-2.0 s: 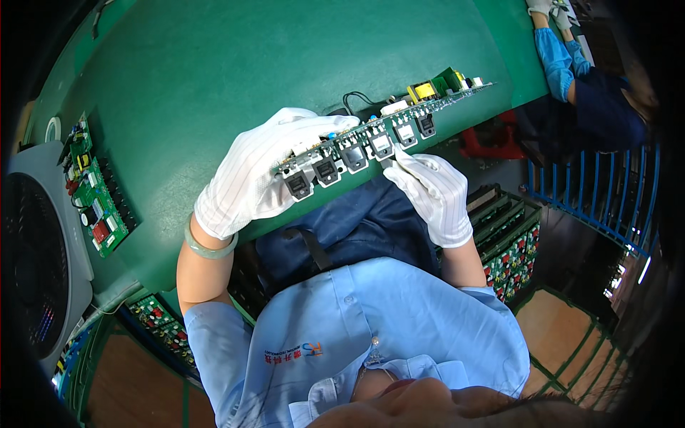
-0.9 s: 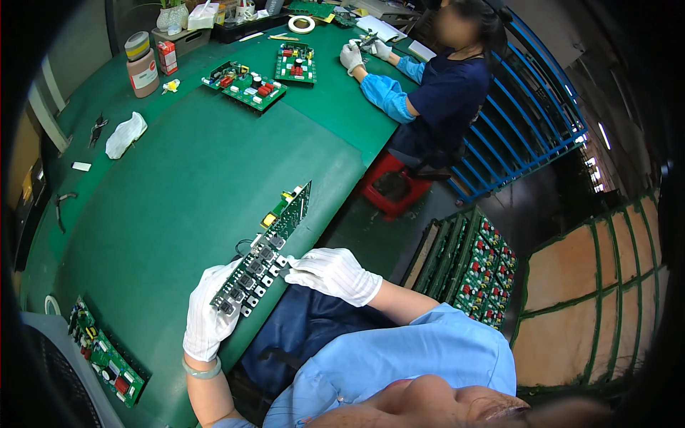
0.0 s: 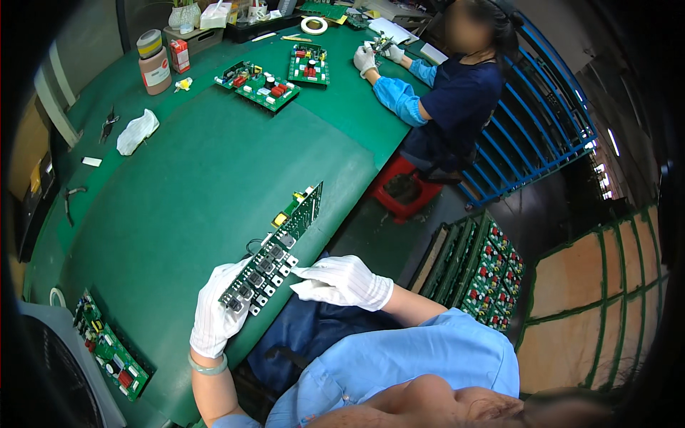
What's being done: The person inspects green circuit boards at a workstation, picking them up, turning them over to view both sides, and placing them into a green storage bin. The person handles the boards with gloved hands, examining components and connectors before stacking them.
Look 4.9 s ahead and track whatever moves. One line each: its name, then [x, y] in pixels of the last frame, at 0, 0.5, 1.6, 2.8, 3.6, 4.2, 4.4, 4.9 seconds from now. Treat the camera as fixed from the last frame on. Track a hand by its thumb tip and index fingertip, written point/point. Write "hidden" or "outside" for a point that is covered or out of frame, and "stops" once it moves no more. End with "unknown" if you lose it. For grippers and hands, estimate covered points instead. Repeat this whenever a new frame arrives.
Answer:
green circuit board: [275, 249] [275, 249] [206, 224] [185, 223] [183, 222] [172, 199] [180, 187] [211, 241]
small metal blade with taped handle: [299, 275] [320, 293] [310, 168] [251, 139] [243, 138] [216, 172] [223, 147] [265, 167]
left hand: [252, 293]/[249, 267] [251, 293]/[248, 266] [179, 273]/[158, 259] [149, 262]/[160, 246] [156, 254]/[153, 240] [193, 247]/[187, 223] [231, 263]/[219, 229] [191, 268]/[160, 231]
right hand: [307, 296]/[304, 274] [322, 286]/[304, 274] [289, 166]/[286, 144] [232, 148]/[222, 151] [225, 147]/[216, 151] [205, 188]/[204, 187] [221, 160]/[206, 160] [260, 192]/[224, 177]

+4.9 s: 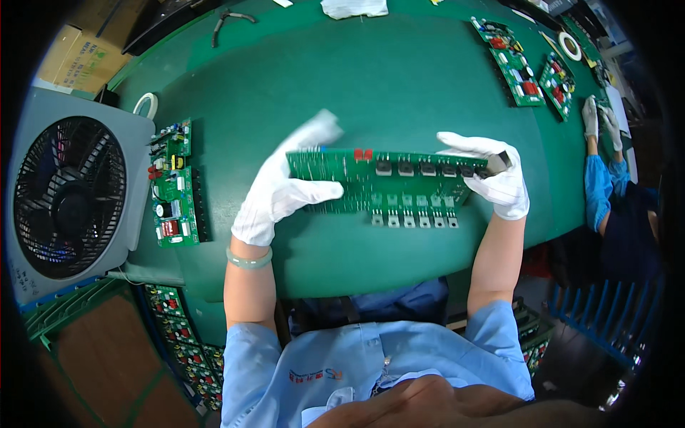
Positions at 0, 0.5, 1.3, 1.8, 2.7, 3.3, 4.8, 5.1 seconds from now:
green circuit board: [385, 184] [407, 236] [405, 236] [412, 237] [432, 262] [430, 264] [435, 265] [435, 266]
small metal blade with taped handle: [495, 166] [463, 227] [409, 304] [433, 310] [434, 280] [420, 276] [472, 281] [490, 272]
left hand: [343, 194]/[329, 123] [357, 252]/[370, 220] [357, 254]/[369, 219] [354, 259]/[364, 220] [386, 279]/[396, 252] [386, 282]/[397, 256] [382, 282]/[393, 260] [382, 283]/[393, 260]
right hand: [469, 180]/[449, 134] [436, 299]/[441, 277] [413, 286]/[417, 252] [431, 289]/[438, 257] [434, 292]/[446, 285] [419, 295]/[430, 287] [460, 281]/[471, 274] [485, 271]/[492, 263]

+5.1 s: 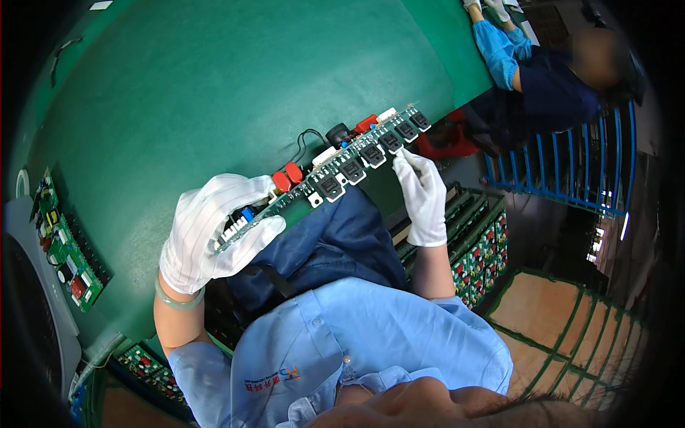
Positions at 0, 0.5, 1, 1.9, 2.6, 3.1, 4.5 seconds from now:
green circuit board: [324, 173] [246, 128] [163, 107] [164, 109] [167, 103] [169, 103] [172, 83]
small metal blade with taped handle: [407, 162] [365, 72] [279, 13] [268, 11] [238, 33] [235, 30] [248, 22]
left hand: [274, 223]/[263, 189] [185, 139]/[180, 109] [57, 159]/[99, 104] [64, 148]/[107, 102] [69, 154]/[85, 135] [68, 153]/[80, 148] [75, 138]/[95, 110]
right hand: [400, 162]/[405, 152] [343, 82]/[337, 75] [253, 32]/[246, 32] [251, 34]/[247, 39] [234, 48]/[237, 57] [230, 47]/[232, 54] [238, 35]/[235, 39]

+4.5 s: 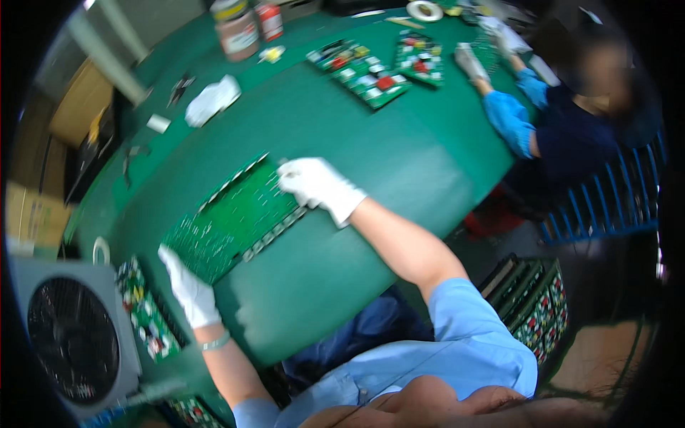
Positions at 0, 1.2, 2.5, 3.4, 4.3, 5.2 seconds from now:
green circuit board: [236, 219] [231, 230] [237, 232] [257, 239] [261, 238] [265, 240]
small metal blade with taped handle: [285, 167] [311, 139] [310, 149] [269, 263] [274, 242] [333, 119]
left hand: [161, 249]/[174, 229] [159, 261]/[176, 236] [171, 237]/[204, 226] [201, 234]/[221, 231] [199, 231]/[227, 241] [179, 246]/[226, 229]
right hand: [279, 181]/[278, 181] [300, 161]/[289, 159] [302, 158]/[314, 133] [283, 259]/[258, 250] [282, 237]/[265, 231] [318, 133]/[316, 131]

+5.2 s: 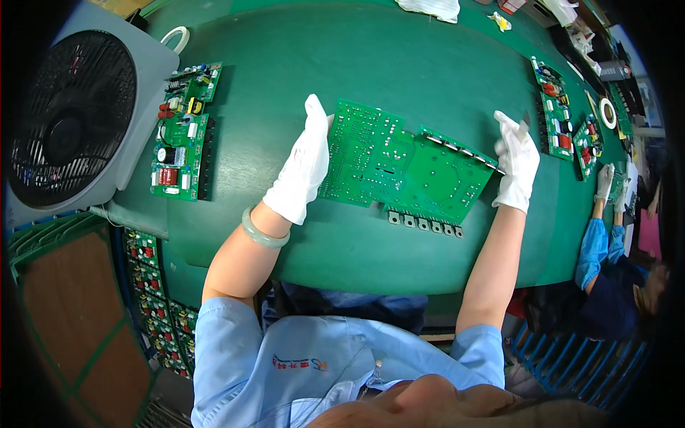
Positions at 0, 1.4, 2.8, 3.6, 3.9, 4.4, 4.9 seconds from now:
small metal blade with taped handle: [523, 127] [540, 148] [541, 145] [535, 142] [535, 141] [534, 147] [538, 151]
left hand: [309, 92]/[363, 118] [302, 89]/[345, 105] [296, 101]/[350, 109] [308, 95]/[360, 113] [311, 97]/[363, 115] [303, 100]/[357, 116] [299, 108]/[354, 119]
right hand: [504, 124]/[500, 118] [504, 151]/[479, 132] [508, 141]/[487, 127] [504, 139]/[485, 134] [505, 140]/[492, 141] [507, 138]/[480, 131] [505, 147]/[485, 133]

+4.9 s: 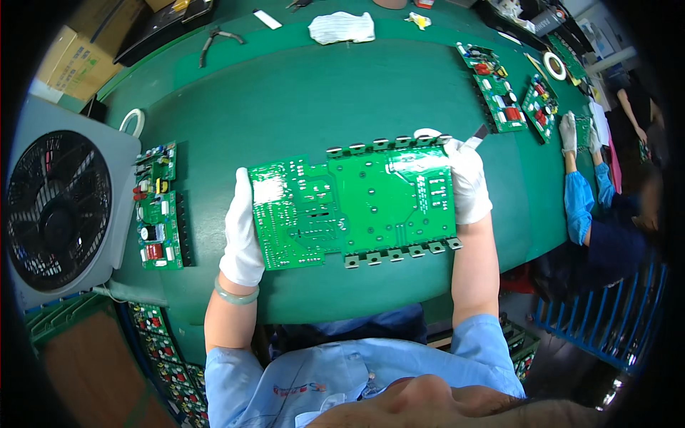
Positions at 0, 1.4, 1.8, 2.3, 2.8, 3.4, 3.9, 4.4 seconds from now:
small metal blade with taped handle: [476, 138] [473, 134] [476, 133] [474, 133] [471, 131] [464, 130] stops
left hand: [244, 171]/[294, 168] [253, 181]/[297, 172] [251, 179]/[296, 169] unknown
right hand: [441, 146]/[420, 139] [443, 135]/[428, 130] [448, 134]/[432, 131] [448, 133]/[429, 130] [444, 132]/[425, 131] [437, 133]/[427, 132] stops

